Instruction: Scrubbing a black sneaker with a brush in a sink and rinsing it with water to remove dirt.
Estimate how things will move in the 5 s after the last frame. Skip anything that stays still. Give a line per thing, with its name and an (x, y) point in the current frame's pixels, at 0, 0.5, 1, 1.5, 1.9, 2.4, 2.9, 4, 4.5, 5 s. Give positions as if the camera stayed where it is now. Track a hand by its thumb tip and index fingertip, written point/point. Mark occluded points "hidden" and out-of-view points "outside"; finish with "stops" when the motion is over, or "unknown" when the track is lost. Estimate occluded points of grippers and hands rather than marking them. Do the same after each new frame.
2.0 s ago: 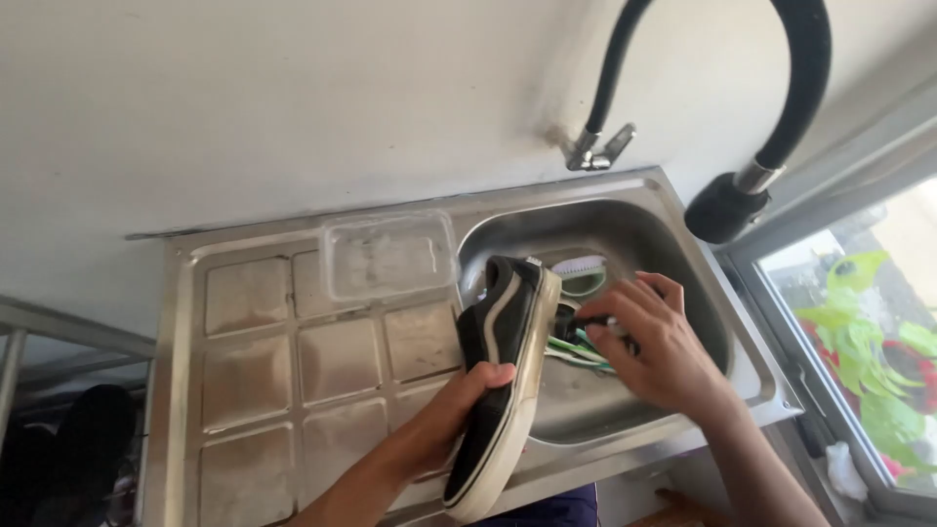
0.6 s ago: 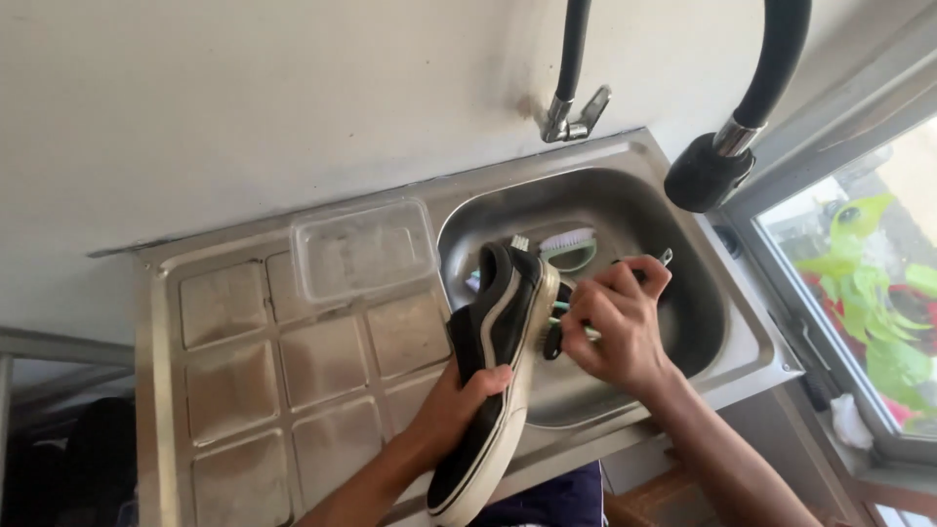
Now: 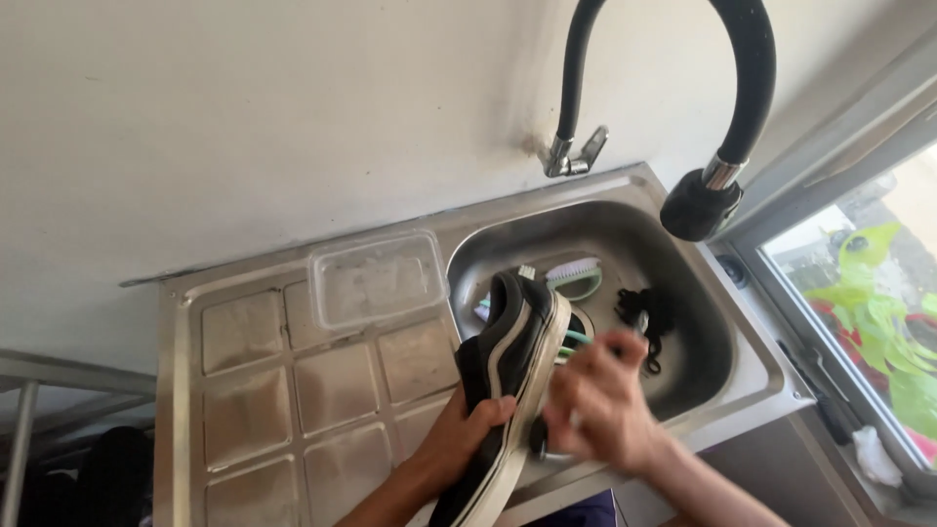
black-handled scrub brush: (581, 391) (589, 368) (599, 349) (599, 338) (581, 382) (585, 370) (585, 369) (587, 378) (578, 386) (574, 402)
left hand: (506, 401)/(510, 380) (502, 401)/(510, 383) (509, 399)/(519, 387) (510, 383)/(516, 370) (511, 388)/(515, 373) (508, 391)/(511, 377) (506, 396)/(513, 382) (503, 391)/(523, 389) (496, 391)/(515, 387) (496, 386)/(520, 386)
right hand: (556, 401)/(561, 407) (567, 370)/(569, 379) (575, 350)/(578, 363) (575, 334)/(583, 353) (551, 393)/(562, 411) (555, 388)/(566, 401) (555, 375)/(568, 394) (558, 380)/(566, 397) (550, 393)/(561, 412) (539, 413)/(557, 427)

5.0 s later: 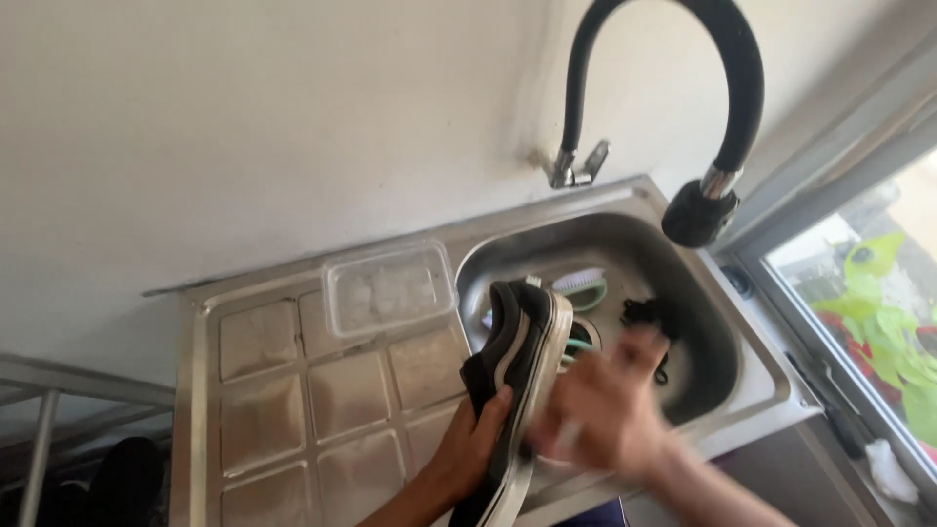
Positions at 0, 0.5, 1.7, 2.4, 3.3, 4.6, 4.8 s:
black sneaker with white stripe: (512, 401) (514, 398) (519, 401) (505, 399) (500, 402) (488, 410) (482, 402)
black-handled scrub brush: (583, 398) (573, 412) (571, 412) (593, 383) (601, 348) (595, 328) (560, 393)
left hand: (505, 386)/(529, 387) (506, 391)/(519, 387) (508, 389)/(524, 393) (494, 381)/(501, 359) (497, 373)/(533, 413) (485, 374)/(511, 361) (484, 375)/(506, 362)
right hand: (548, 410)/(567, 423) (541, 425)/(560, 449) (534, 439)/(548, 449) (568, 371)/(579, 393) (569, 347)/(586, 358) (561, 323)/(588, 338) (535, 390)/(569, 391)

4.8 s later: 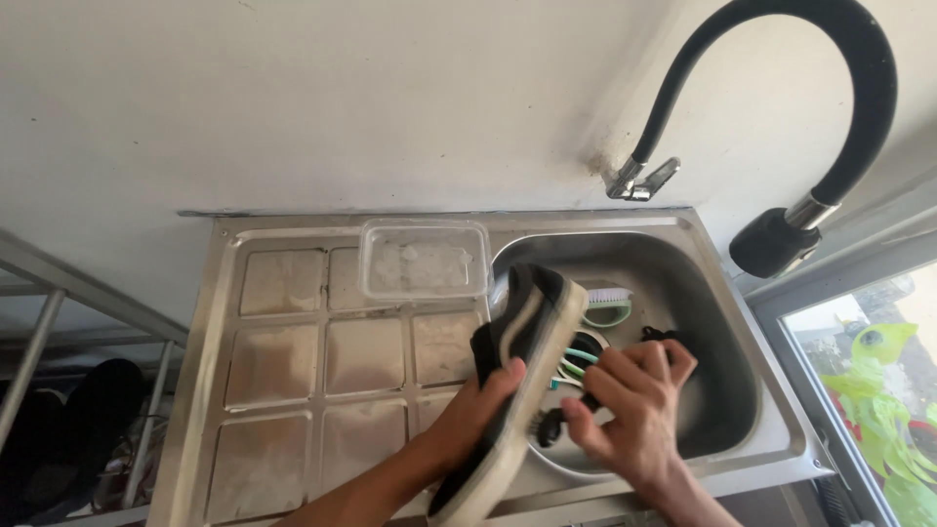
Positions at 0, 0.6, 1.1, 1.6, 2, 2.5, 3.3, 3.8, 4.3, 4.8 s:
black sneaker with white stripe: (512, 389) (515, 369) (523, 368) (524, 368) (521, 366) (524, 365) (528, 367) (514, 362) (523, 365) (531, 366)
black-handled scrub brush: (599, 394) (613, 301) (618, 308) (632, 310) (603, 373) (596, 372) (613, 342) (623, 338) (613, 319) (596, 386)
left hand: (525, 360)/(540, 356) (513, 355)/(517, 341) (522, 356)/(528, 348) (523, 362)/(531, 358) (522, 368)/(526, 353) (525, 366)/(529, 348) (529, 360)/(530, 349) (518, 349)/(513, 337) (527, 352)/(520, 332) (532, 366)/(526, 346)
right hand: (577, 384)/(605, 395) (583, 304)/(610, 310) (590, 315)/(616, 320) (606, 315)/(634, 319) (584, 392)/(608, 381) (576, 389)/(595, 381) (598, 354)/(612, 352) (613, 323)/(632, 344) (592, 308)/(611, 316) (577, 375)/(601, 389)

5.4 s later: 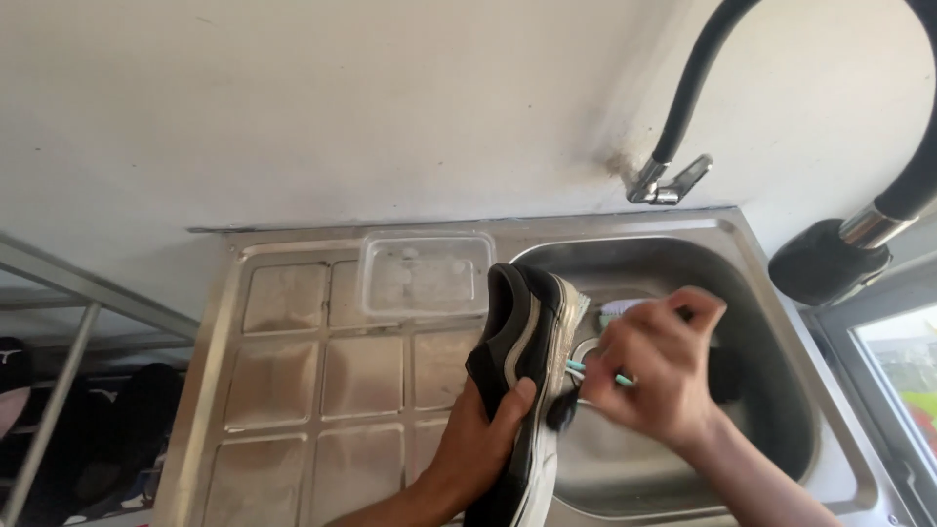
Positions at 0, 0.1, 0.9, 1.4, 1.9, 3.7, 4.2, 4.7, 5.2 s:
black sneaker with white stripe: (524, 392) (524, 390) (516, 388) (520, 386) (520, 384) (538, 398) (521, 392) (491, 377) (499, 381)
black-handled scrub brush: (612, 367) (590, 426) (590, 417) (597, 388) (600, 383) (587, 425) (581, 434) (581, 367) (587, 355)
left hand: (525, 383)/(518, 353) (525, 383)/(519, 354) (520, 383)/(500, 339) (517, 379)/(509, 349) (515, 381)/(516, 357) (533, 399)/(533, 354) (513, 383)/(527, 348) (482, 350)/(507, 330) (492, 355)/(516, 351)
right hand: (601, 347)/(610, 375) (579, 424)/(588, 416) (582, 414)/(585, 401) (595, 374)/(597, 390) (588, 368)/(596, 376) (567, 422)/(600, 453) (550, 435)/(582, 448) (574, 343)/(580, 366) (566, 335)/(587, 369)

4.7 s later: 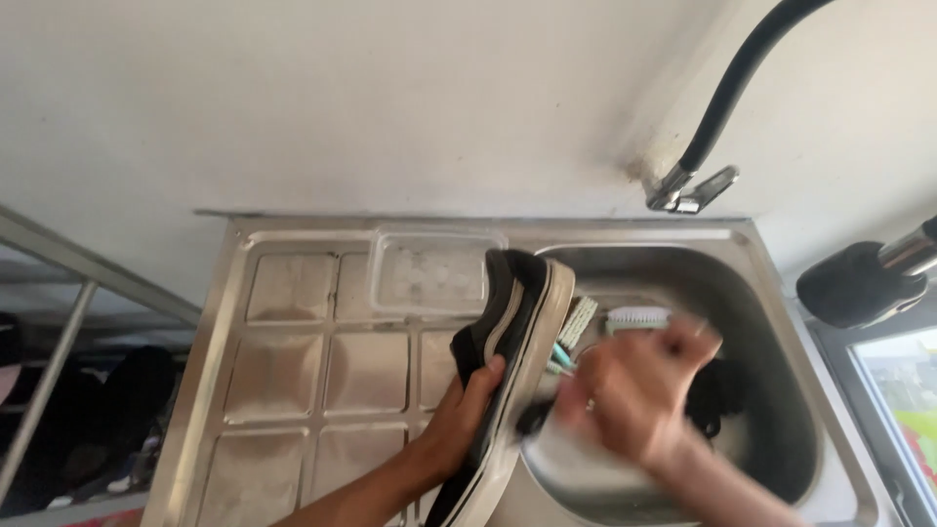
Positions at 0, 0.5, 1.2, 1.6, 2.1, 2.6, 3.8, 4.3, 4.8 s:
black sneaker with white stripe: (504, 384) (512, 388) (518, 392) (513, 382) (520, 389) stops
black-handled scrub brush: (603, 381) (611, 369) (633, 338) (607, 383) (644, 360) (687, 314) (647, 351) (644, 360) (640, 359)
left hand: (498, 356)/(521, 337) (507, 363)/(529, 358) (513, 368)/(539, 368) (513, 363)/(537, 353) (519, 370)/(543, 375) (522, 371)/(542, 389) (522, 375)/(534, 398) (520, 375)/(537, 385) (521, 375)/(534, 390)
right hand: (597, 356)/(602, 380) (590, 348)/(610, 384) (625, 338)/(620, 357) (608, 363)/(623, 367) (639, 328)/(651, 348) (644, 317)/(654, 335) (618, 342)/(637, 364) (611, 341)/(630, 362) (622, 334)/(639, 362)

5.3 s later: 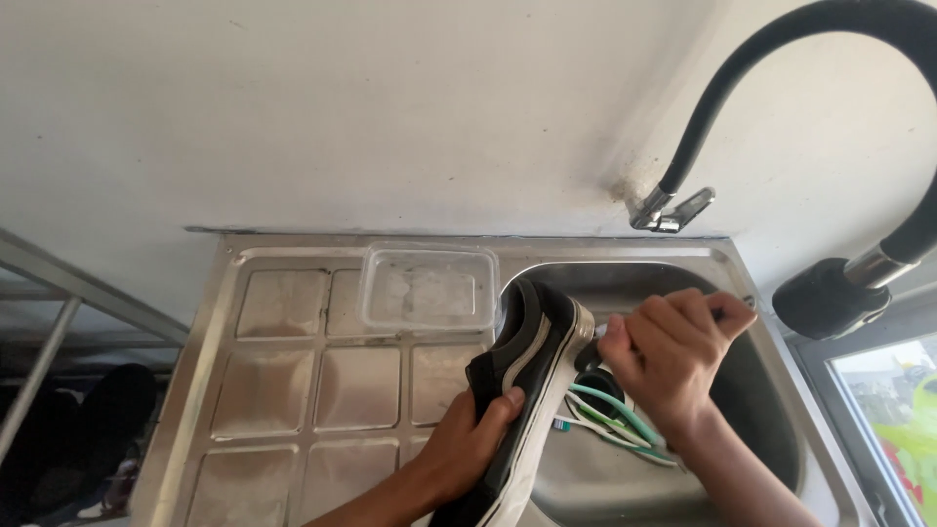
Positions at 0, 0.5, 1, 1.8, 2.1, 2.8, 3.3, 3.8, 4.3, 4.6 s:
black-handled scrub brush: (659, 331) (653, 335) (644, 351) (631, 370) (639, 361) (665, 323) (630, 361) (605, 393) (594, 406) (605, 384)
left hand: (516, 389)/(529, 393) (520, 398)/(527, 396) (529, 407)/(540, 380) (524, 402)/(535, 385) (525, 399)/(535, 373) (523, 398)/(532, 380) (525, 399)/(535, 375) (520, 392)/(527, 368) (516, 391)/(518, 367) (508, 384)/(509, 367)
right hand: (612, 337)/(628, 363) (598, 352)/(626, 370) (593, 351)/(619, 375) (581, 362)/(609, 392) (600, 351)/(624, 381) (608, 323)/(626, 357) (579, 372)/(607, 398) (558, 418)/(592, 439) (552, 406)/(589, 435) (573, 367)/(599, 400)

